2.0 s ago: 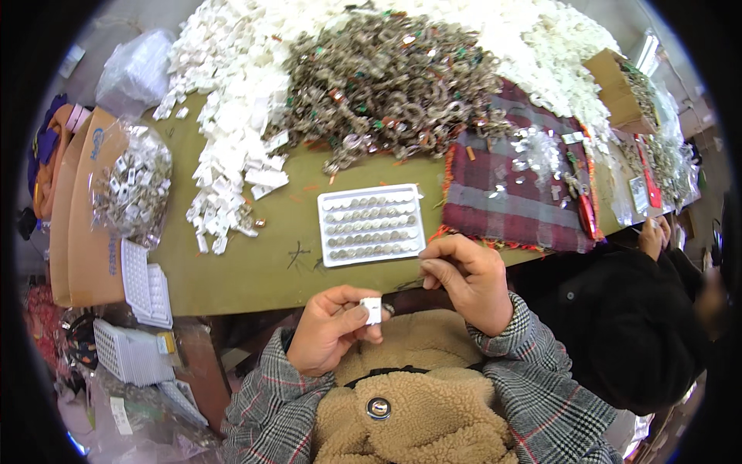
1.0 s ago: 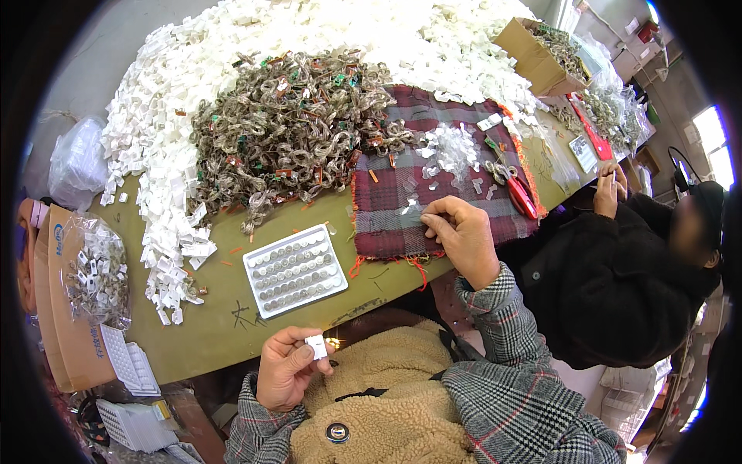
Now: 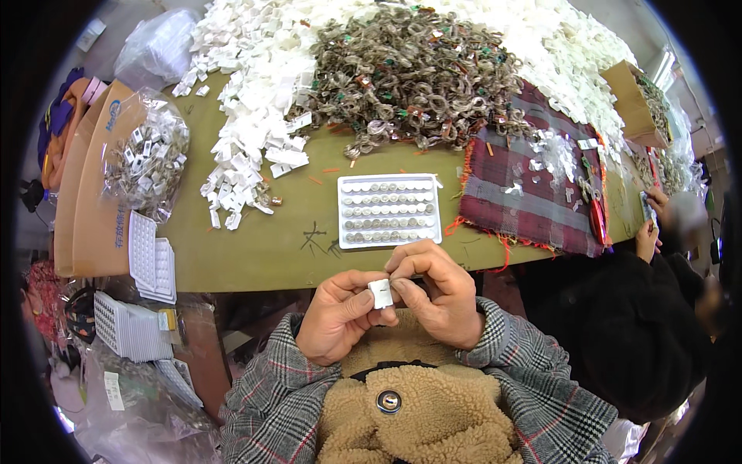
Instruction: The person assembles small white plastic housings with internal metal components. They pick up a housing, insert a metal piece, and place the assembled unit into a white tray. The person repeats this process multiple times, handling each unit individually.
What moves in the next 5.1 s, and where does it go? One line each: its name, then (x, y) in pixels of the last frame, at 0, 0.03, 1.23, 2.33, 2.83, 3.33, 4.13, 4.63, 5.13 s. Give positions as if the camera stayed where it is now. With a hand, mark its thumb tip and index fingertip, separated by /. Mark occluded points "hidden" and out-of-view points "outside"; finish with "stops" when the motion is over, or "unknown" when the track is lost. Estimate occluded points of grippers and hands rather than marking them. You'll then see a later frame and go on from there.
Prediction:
small white plastic housing: (380, 293) (380, 294) (383, 288) hidden hidden (284, 284) (310, 288) (293, 298) (307, 317)
coiled wire bundle with small circuit board: (270, 201) (270, 201) (270, 201) (270, 201) (283, 180) (289, 268) (313, 269) (303, 278) (318, 310)
left hand: (364, 294)/(384, 276) (363, 294)/(383, 276) (373, 285)/(388, 275) (276, 225)/(268, 224) (269, 224)/(266, 219) (309, 273)/(307, 256) (295, 260)/(320, 261) (279, 273)/(302, 281) (295, 283)/(328, 295)
right hand: (397, 286)/(399, 278) (396, 285)/(397, 277) (395, 288)/(392, 281) (335, 233)/(340, 224) (296, 192)/(306, 182) (331, 268)/(320, 262) (341, 270)/(328, 254) (349, 275)/(348, 267) (367, 277)/(369, 274)

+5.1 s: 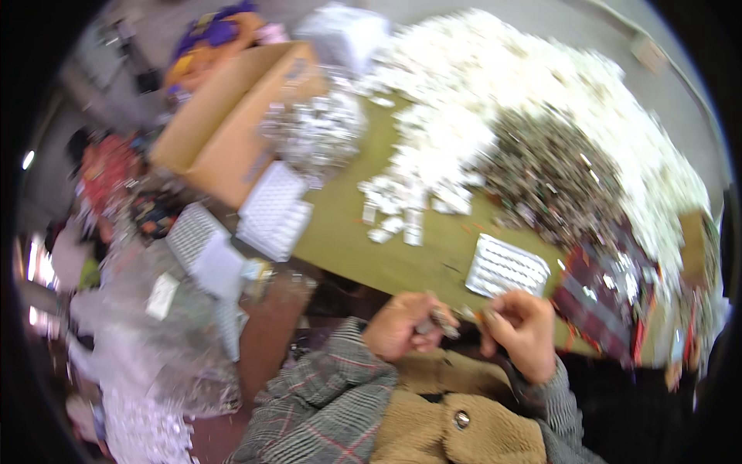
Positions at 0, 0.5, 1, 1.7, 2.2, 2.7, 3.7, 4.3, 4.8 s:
small white plastic housing: (386, 230) (386, 230) (386, 230) (386, 230) (386, 230) (388, 229) (392, 229) (429, 268) (463, 305)
coiled wire bundle with small circuit board: (446, 324) hidden hidden hidden hidden hidden (487, 324) (497, 315) (513, 310)
left hand: (431, 297)/(449, 317) (423, 346)/(423, 331) (393, 342)/(387, 332) (386, 355)/(376, 346) (390, 357)/(379, 352) (412, 362)/(415, 338) (380, 244)/(375, 240) (471, 323)/(471, 312) (458, 318)/(463, 312)
right hand: (485, 315)/(486, 313) (435, 328)/(437, 328) (404, 316)/(402, 312) (401, 339)/(389, 314) (407, 318)/(401, 317) (419, 337)/(408, 347) (483, 331)/(483, 327) (516, 294)/(512, 290) (510, 318)/(509, 310)

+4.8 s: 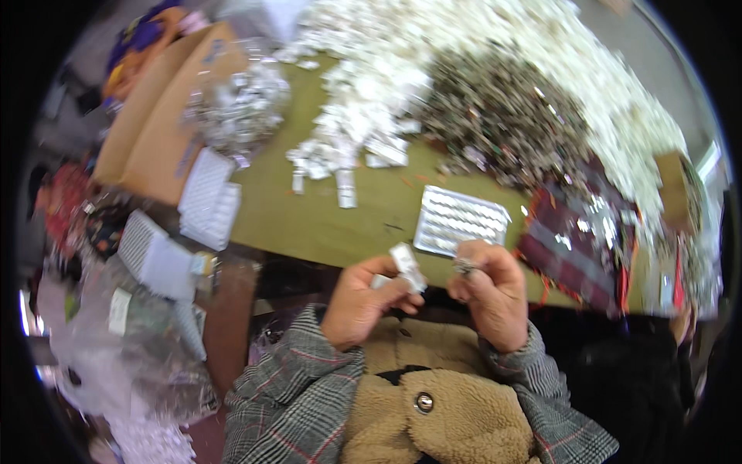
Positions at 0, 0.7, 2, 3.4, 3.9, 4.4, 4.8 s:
small white plastic housing: (380, 282) (385, 281) (385, 279) (391, 271) (393, 268) (406, 275) (405, 288)
small white plastic housing: (408, 267) (411, 265) (406, 267) (416, 258) (418, 257) (434, 261) (436, 272)
coiled wire bundle with small circuit board: (464, 268) (421, 277) hidden (423, 295) (425, 295) (436, 300) hidden
left hand: (409, 282)/(416, 274) (407, 279)/(417, 266) (410, 282)/(412, 268) (401, 273)/(417, 262) (403, 272)/(420, 260) (416, 275)/(433, 264) (420, 287)/(435, 274)
right hand: (466, 276)/(465, 267) (427, 294)/(422, 274) (424, 292)/(428, 289) (494, 244)/(498, 238) (500, 234)/(497, 220) (466, 272)/(470, 261) (443, 294)/(446, 277)

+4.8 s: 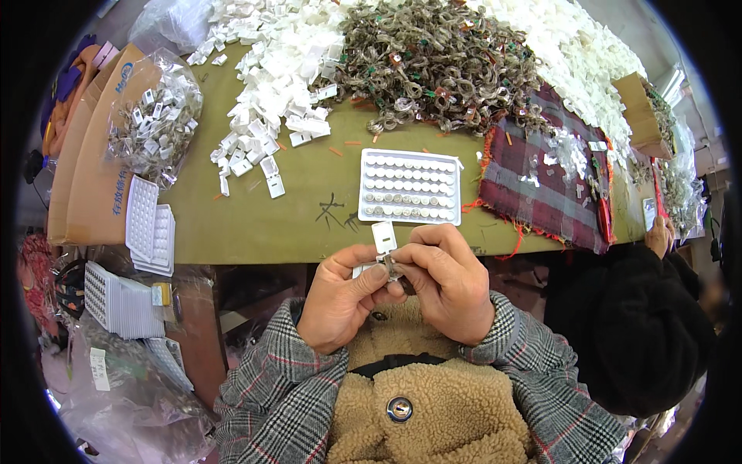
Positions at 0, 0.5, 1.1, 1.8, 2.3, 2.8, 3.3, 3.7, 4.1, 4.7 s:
small white plastic housing: (386, 248) (383, 246) (382, 241) (378, 247) (387, 246) (387, 250) (386, 254) (387, 271) (379, 273) (412, 274)
coiled wire bundle with small circuit board: hidden hidden hidden (404, 278) (412, 274) (410, 284) (407, 295) (400, 309) (414, 297) (431, 282)
left hand: (375, 267)/(390, 248) (372, 265)/(387, 247) (374, 258)/(385, 247) (378, 256)/(389, 246) (377, 256)/(396, 241) (377, 265)/(392, 255) (385, 265)/(398, 258) (371, 262)/(398, 266) (370, 260)/(386, 272) (400, 263)/(409, 261)
right hand: (402, 269)/(399, 251) (402, 276)/(389, 251) (398, 279)/(389, 254) (450, 227)/(443, 209) (429, 246)/(430, 237) (399, 268)/(392, 254) (416, 253)/(413, 235) (395, 280)/(398, 260) (394, 293)/(397, 274) (533, 215)/(535, 207)

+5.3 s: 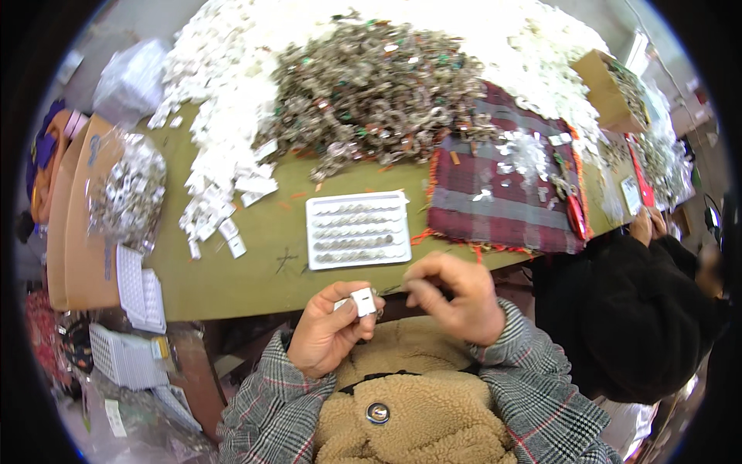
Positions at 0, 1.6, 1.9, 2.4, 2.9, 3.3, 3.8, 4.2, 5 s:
small white plastic housing: (363, 302) (265, 323) (242, 314) (271, 309) (246, 295) (247, 295) (248, 295) (258, 291) (242, 297)
small white plastic housing: (233, 238) (242, 235) (250, 258) (291, 292) (269, 276) (274, 294) (265, 283) (275, 279) (254, 280)
coiled wire bundle with small circuit board: (379, 310) (264, 294) (236, 285) hidden hidden hidden (243, 262) (249, 260) (271, 276)
coiled wire bundle with small circuit board: hidden hidden hidden hidden hidden hidden hidden (286, 128) (278, 185)
left hand: (348, 302)/(363, 283) (260, 306)/(266, 298) (259, 308)/(256, 291) (280, 300)/(290, 294) (255, 282)/(262, 283) (265, 293)/(279, 283) (272, 291)/(267, 276) (284, 288)/(277, 276) (259, 288)/(260, 273)
right hand: (418, 282)/(416, 273) (253, 228)/(244, 227) (260, 254)/(260, 245) (306, 272)/(308, 271) (277, 236)/(289, 225) (263, 291)/(264, 276) (294, 133)/(291, 134) (301, 123)/(297, 126) (285, 185)/(273, 176)

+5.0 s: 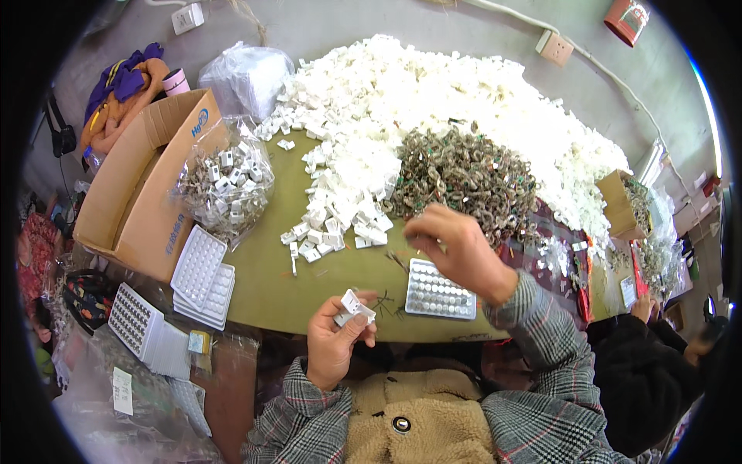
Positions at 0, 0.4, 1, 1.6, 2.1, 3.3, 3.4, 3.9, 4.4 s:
small white plastic housing: (342, 319) (404, 355) (412, 349) (416, 345) (408, 341) (393, 344) (393, 347) stops
small white plastic housing: (357, 307) (419, 357) (431, 346) (439, 341) (426, 330) (416, 341) (418, 344) (406, 338) (417, 338)
coiled wire bundle with small circuit board: (375, 307) (391, 317) (419, 321) (407, 309) (418, 313) (397, 309) (396, 311) (410, 313) hidden
coiled wire bundle with small circuit board: (414, 240) (412, 322) (451, 316) (449, 323) (440, 340) (448, 347) (450, 348) (447, 345) hidden
left hand: (364, 315)/(364, 303) (421, 361)/(422, 346) (436, 355)/(437, 338) (442, 344)/(439, 329) (433, 345)/(430, 333) (428, 348)/(416, 336) (429, 352)/(416, 339) (419, 345)/(414, 334) (415, 344)/(421, 335)
right hand: (419, 242)/(413, 233) (420, 332)/(417, 316) (456, 317)/(452, 309) (457, 318)/(450, 314) (446, 341)/(443, 339) (435, 347)/(440, 338) (435, 346)/(440, 338) (428, 347)/(428, 347) (440, 346)/(446, 337)

